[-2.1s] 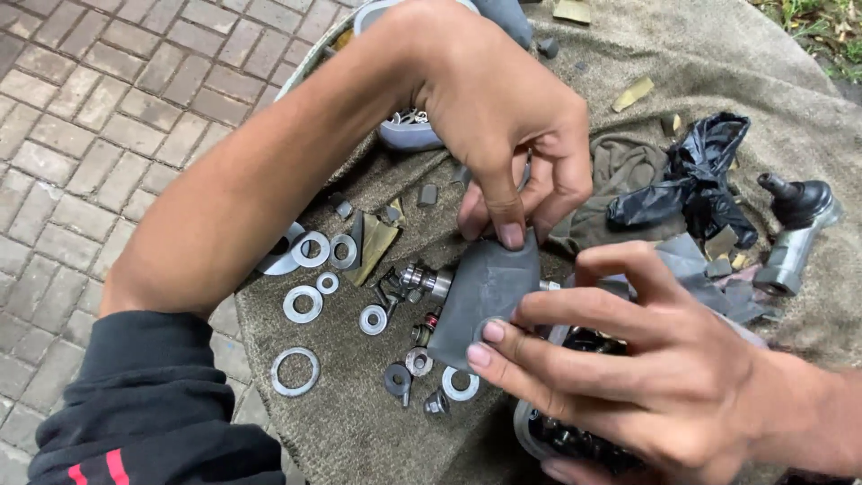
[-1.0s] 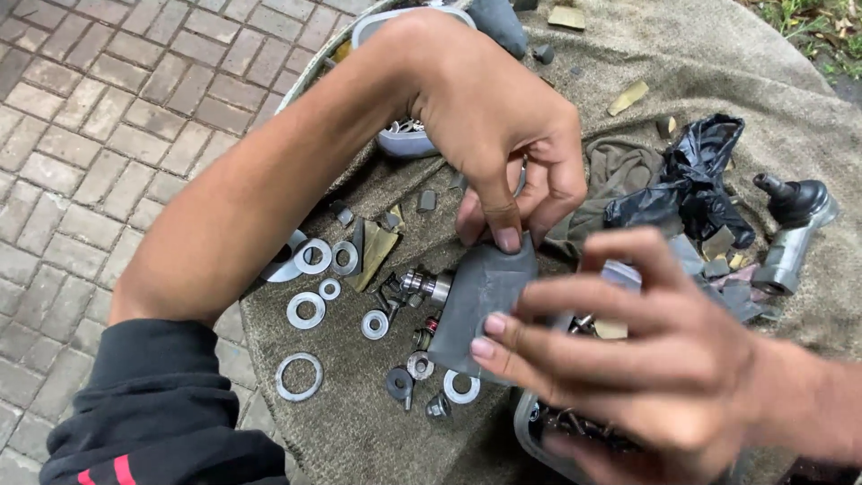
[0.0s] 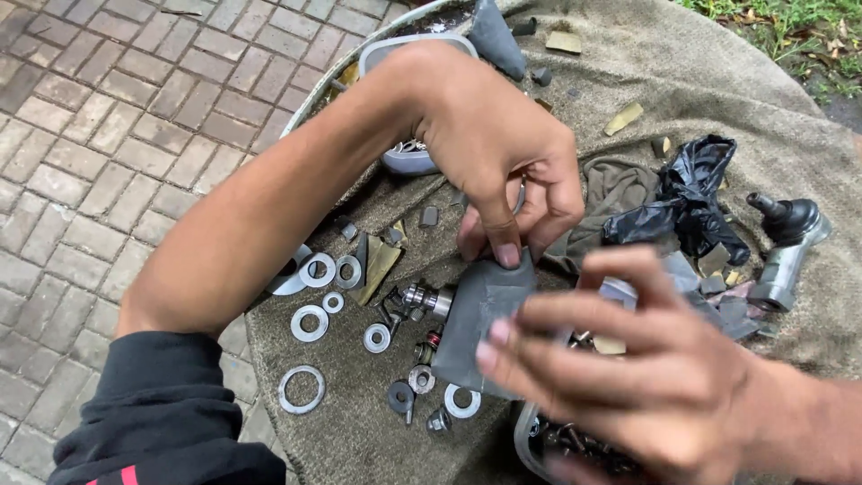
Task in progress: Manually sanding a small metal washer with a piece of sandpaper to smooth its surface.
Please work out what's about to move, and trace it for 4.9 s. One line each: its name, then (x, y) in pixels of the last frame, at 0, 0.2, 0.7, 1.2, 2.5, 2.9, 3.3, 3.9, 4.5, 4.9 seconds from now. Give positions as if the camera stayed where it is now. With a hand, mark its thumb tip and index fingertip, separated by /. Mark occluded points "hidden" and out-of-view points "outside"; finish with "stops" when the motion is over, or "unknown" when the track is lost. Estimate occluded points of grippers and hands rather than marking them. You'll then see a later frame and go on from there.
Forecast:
right hand: (535, 462)/(484, 363) (556, 424)/(497, 320) (547, 389)/(500, 314) (537, 400)/(502, 326) (546, 435)/(504, 357) (529, 437)/(506, 329) (535, 438)/(495, 355) (540, 366)/(512, 305) (537, 425)/(499, 348) (542, 372)/(505, 323)

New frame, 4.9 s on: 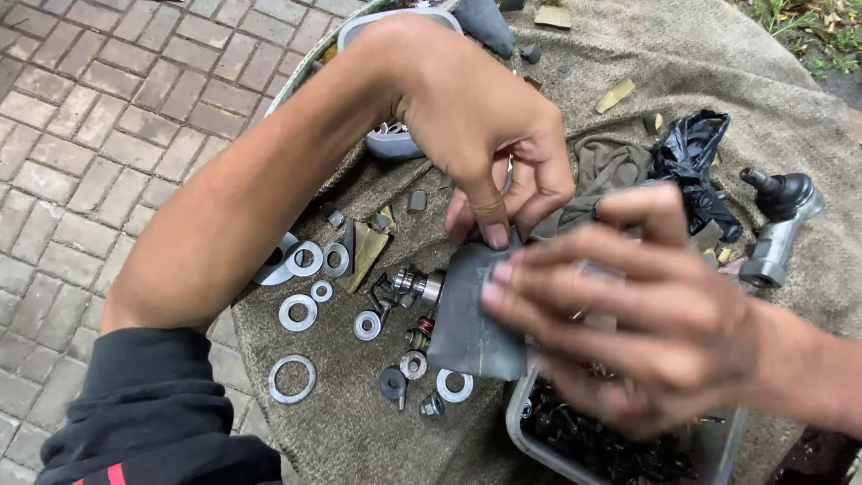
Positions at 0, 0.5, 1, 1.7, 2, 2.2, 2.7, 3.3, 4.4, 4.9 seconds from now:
right hand: (532, 354)/(494, 306) (527, 351)/(495, 319) (533, 363)/(500, 335) (529, 378)/(495, 351) (527, 373)/(496, 356) (530, 360)/(498, 338) (534, 332)/(507, 299) (533, 378)/(492, 350) (537, 387)/(490, 352) (529, 367)/(499, 344)

